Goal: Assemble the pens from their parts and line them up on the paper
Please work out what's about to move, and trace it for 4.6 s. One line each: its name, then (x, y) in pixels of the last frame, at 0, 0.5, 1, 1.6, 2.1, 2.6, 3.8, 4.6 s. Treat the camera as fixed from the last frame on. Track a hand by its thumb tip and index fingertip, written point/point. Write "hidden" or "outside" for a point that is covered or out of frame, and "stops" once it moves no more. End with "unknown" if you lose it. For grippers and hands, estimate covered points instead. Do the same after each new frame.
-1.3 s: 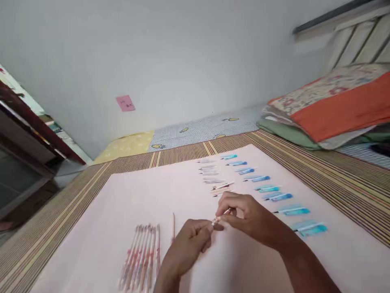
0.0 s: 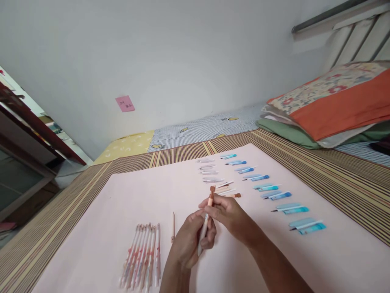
cream pen front barrel: (203, 234) (201, 230) (209, 205) (211, 209) (216, 207) (212, 218) (213, 209) (213, 211)
pen upper barrel with brown topper: (211, 198) (207, 194) (219, 183) (229, 188) (226, 188) (227, 188) (223, 190) (226, 188)
left hand: (207, 211)/(211, 226) (194, 198)/(205, 210) (205, 206)/(211, 209) (213, 209)/(214, 211) (218, 218)/(222, 214) (211, 207)/(220, 217) (211, 211)/(207, 208) (208, 207)/(214, 218)
right hand: (206, 206)/(202, 208) (200, 209)/(199, 212) (224, 184)/(214, 187) (219, 189)/(217, 195) (217, 186)/(217, 199) (214, 190)/(221, 200) (208, 195)/(219, 205) (215, 189)/(219, 201)

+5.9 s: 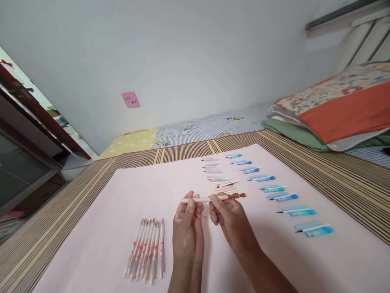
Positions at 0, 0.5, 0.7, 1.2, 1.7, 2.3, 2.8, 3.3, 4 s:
cream pen front barrel: (196, 200) (200, 203) (199, 202) (198, 203) (191, 203) (190, 205) (188, 205) (189, 201) (185, 207)
pen upper barrel with brown topper: (225, 197) (228, 199) (233, 204) (228, 201) (210, 206) (206, 214) (205, 217) (202, 213) (200, 225)
left hand: (193, 200)/(191, 195) (200, 203)/(202, 199) (199, 203)/(201, 199) (196, 201)/(197, 200) (187, 198)/(187, 198) (182, 196)/(190, 189) (181, 196)/(182, 198) (187, 198)/(187, 193) (177, 197)/(183, 192)
right hand: (212, 195)/(212, 208) (213, 195)/(218, 210) (210, 197)/(217, 215) (209, 196)/(215, 216) (209, 205)/(209, 210) (205, 209)/(207, 226) (198, 216)/(203, 219) (201, 211)/(202, 225) (197, 214)/(196, 231)

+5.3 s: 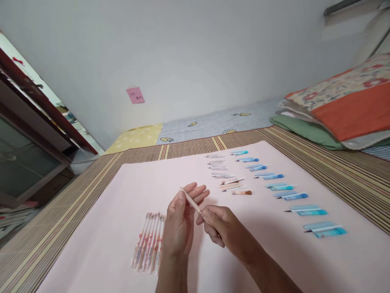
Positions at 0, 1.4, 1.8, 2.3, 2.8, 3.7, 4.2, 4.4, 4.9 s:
cream pen front barrel: (191, 201) (196, 199) (193, 200) (197, 198) (197, 199) (199, 200) (201, 200) (202, 200) (197, 199)
pen upper barrel with brown topper: (205, 220) (210, 211) (210, 212) (212, 207) (216, 208) stops
left hand: (181, 190)/(194, 185) (190, 193)/(194, 189) (188, 192)/(193, 192) (189, 191)/(199, 188) (191, 192)/(199, 192) (192, 194)/(202, 191) (195, 195)/(205, 191) (197, 196)/(207, 193) (189, 192)/(197, 192)
right hand: (202, 209)/(200, 225) (209, 206)/(209, 220) (209, 204)/(207, 221) (210, 203)/(210, 214) (209, 208)/(210, 211) (211, 205)/(215, 215) (210, 209)/(217, 207) (215, 202)/(221, 208) (214, 200)/(216, 205)

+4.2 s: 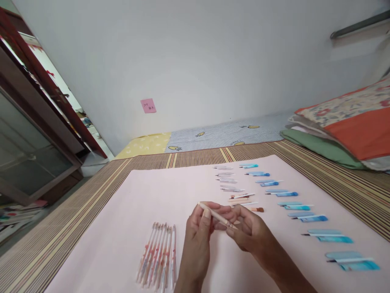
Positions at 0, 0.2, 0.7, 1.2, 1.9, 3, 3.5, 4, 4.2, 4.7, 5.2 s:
cream pen front barrel: (214, 214) (214, 214) (209, 212) (206, 210) (200, 209) (200, 208) (202, 209) (198, 210) (197, 212) (204, 215) (202, 212)
pen upper barrel with brown topper: (233, 226) (231, 223) (229, 225) (227, 221) (230, 222) (226, 217) (227, 220) (237, 218) (240, 214) (236, 218) (242, 215)
left hand: (208, 208)/(218, 204) (210, 209)/(220, 207) (202, 204)/(209, 205) (196, 203)/(205, 201) (193, 202)/(201, 199) (190, 202)/(198, 195) (193, 202)/(201, 196) (197, 203)/(200, 205) (194, 207)/(199, 207) (208, 206)/(210, 212) (205, 204)/(204, 212)
right hand: (224, 224)/(230, 223) (229, 218)/(234, 225) (227, 215)/(229, 220) (227, 213)/(232, 236) (222, 220)/(223, 220) (226, 216)/(228, 226) (223, 219)/(227, 227) (230, 218)/(231, 223) (236, 211)/(235, 215) (226, 215)/(233, 228) (230, 212)/(235, 226)

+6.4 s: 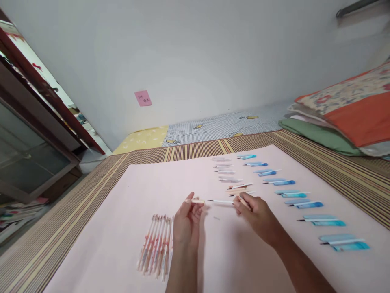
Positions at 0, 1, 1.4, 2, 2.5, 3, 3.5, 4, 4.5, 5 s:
cream pen front barrel: (195, 201) (195, 201) (198, 200) (205, 202) (205, 202) (207, 203) (200, 203) (203, 200) (212, 204) (210, 209)
pen upper barrel with brown topper: (244, 203) (240, 205) (239, 206) (237, 208) (233, 208) (240, 205) (237, 206) (238, 207) (246, 206) (240, 207)
white pen refill: (222, 202) (218, 204) (217, 202) (220, 207) (221, 207) (225, 207) (218, 208) (220, 205) (230, 208) (226, 212)
left hand: (191, 200)/(193, 194) (192, 200)/(191, 194) (197, 196)/(193, 191) (205, 198)/(203, 197) (204, 197)/(201, 203) (210, 199)/(207, 199) (204, 197)/(201, 207) (193, 195)/(194, 192) (200, 199)/(202, 198) (204, 206)/(204, 204)
right hand: (235, 201)/(242, 213) (230, 203)/(244, 214) (228, 204)/(232, 212) (226, 205)/(235, 221) (223, 207)/(223, 212) (230, 199)/(236, 219) (224, 205)/(231, 217) (225, 204)/(231, 218) (234, 199)/(239, 220) (229, 203)/(241, 231)

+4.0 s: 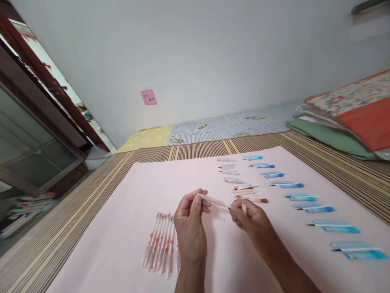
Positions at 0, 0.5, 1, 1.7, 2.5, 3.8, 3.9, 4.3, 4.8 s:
cream pen front barrel: (210, 199) (219, 204) (218, 208) (201, 201) (195, 203) (203, 203) (201, 202) (199, 203) (192, 201)
pen upper barrel with brown topper: (244, 208) (254, 208) (247, 208) (241, 210) (256, 204) (250, 209) (250, 210) (250, 209) (238, 212)
white pen refill: (226, 205) (237, 209) (234, 213) (218, 207) (228, 201) (233, 205) (233, 205) (233, 202) (228, 205)
left hand: (199, 195)/(200, 191) (207, 199)/(208, 198) (211, 205)/(211, 203) (198, 195)/(195, 201) (192, 201)/(192, 198) (206, 200)/(205, 200) (205, 199)/(204, 198) (193, 196)/(192, 197) (188, 200)/(189, 199)
right hand: (231, 205)/(238, 219) (241, 200)/(246, 221) (236, 203)/(248, 233) (228, 206)/(235, 219) (245, 201)/(254, 214) (246, 208)/(251, 215) (247, 209)/(250, 215) (247, 207)/(251, 214) (232, 211)/(233, 216)

